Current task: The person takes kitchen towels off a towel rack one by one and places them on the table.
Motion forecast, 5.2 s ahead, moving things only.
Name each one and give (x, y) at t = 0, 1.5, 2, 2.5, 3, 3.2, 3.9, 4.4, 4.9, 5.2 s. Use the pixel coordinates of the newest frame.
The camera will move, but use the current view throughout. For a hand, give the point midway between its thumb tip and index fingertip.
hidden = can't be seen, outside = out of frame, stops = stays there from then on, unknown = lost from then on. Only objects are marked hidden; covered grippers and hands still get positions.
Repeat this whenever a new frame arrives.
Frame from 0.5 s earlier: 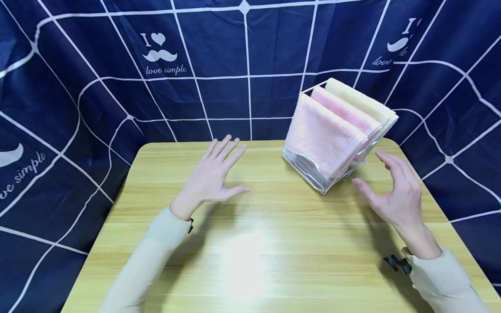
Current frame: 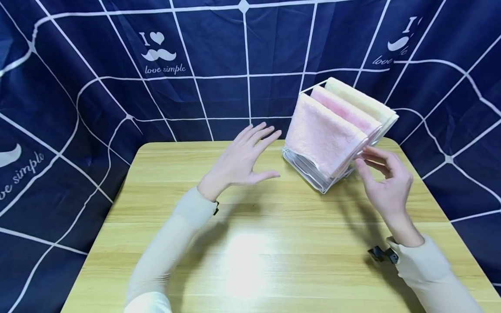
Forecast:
pale pink folded towel: (323, 136) (323, 136) (326, 139) (327, 139) (326, 139) (327, 138) (332, 135) (330, 132) (324, 131) (315, 129)
left hand: (286, 153) (348, 123) (349, 121) (348, 121) (348, 121) (348, 121) (349, 115) (342, 111) (329, 106) (318, 102)
right hand: (373, 154) (370, 144) stops

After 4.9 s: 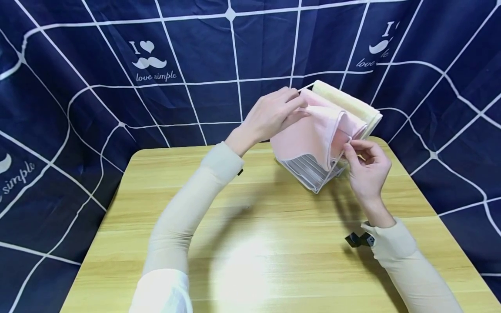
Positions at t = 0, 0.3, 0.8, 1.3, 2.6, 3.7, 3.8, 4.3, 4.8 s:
pale pink folded towel: (310, 131) (301, 130) (285, 128) (253, 129) (185, 161) (144, 188) (142, 192) (140, 197) (149, 192)
left hand: (314, 108) (303, 104) (285, 98) (255, 100) (180, 141) (133, 172) (129, 175) (130, 183) (146, 172)

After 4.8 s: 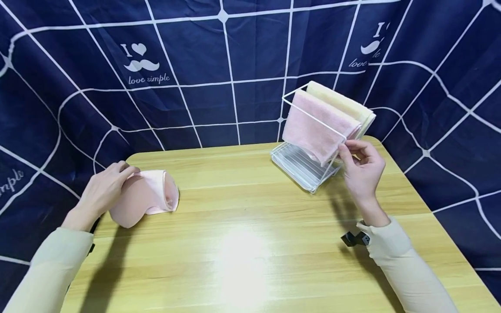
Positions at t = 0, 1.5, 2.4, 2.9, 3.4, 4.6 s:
pale pink folded towel: (142, 196) (158, 187) stops
left hand: (140, 176) (164, 170) (174, 156) (212, 145) (253, 136) (325, 102)

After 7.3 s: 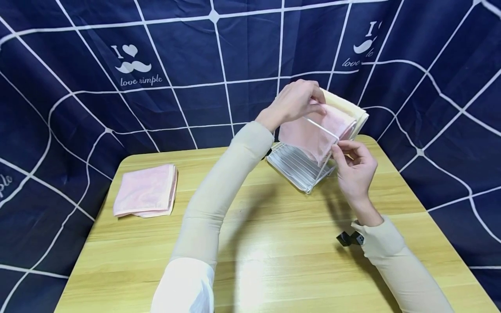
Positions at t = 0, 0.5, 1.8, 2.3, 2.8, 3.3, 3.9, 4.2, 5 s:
pink folded towel with tag: (315, 128) (314, 128) (316, 127) (317, 120) (316, 114) (317, 103) (312, 87) (303, 82) (246, 109)
left hand: (333, 109) (331, 106) (332, 107) (331, 98) (325, 89) (317, 78) (302, 63) (292, 56) (246, 75)

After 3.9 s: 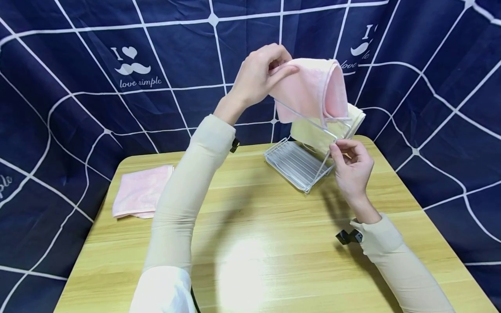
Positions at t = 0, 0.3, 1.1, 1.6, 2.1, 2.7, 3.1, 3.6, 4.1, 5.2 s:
pink folded towel with tag: (310, 90) (301, 85) (247, 114) (221, 135) (206, 155) (198, 178) (193, 192) (191, 206) (196, 204) (201, 191)
left hand: (301, 66) (290, 59) (246, 77) (218, 106) (203, 130) (194, 159) (188, 175) (190, 191) (195, 186) (208, 169)

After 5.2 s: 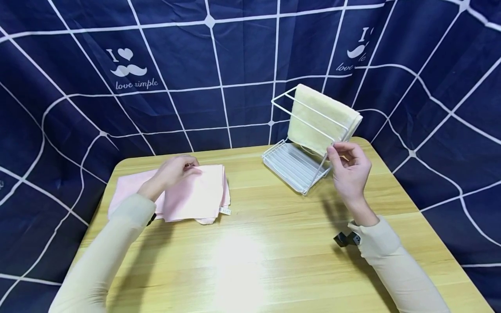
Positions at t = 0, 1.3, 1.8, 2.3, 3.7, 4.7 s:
left hand: (205, 171) (211, 168) (211, 168) (202, 160) (298, 110) (334, 99)

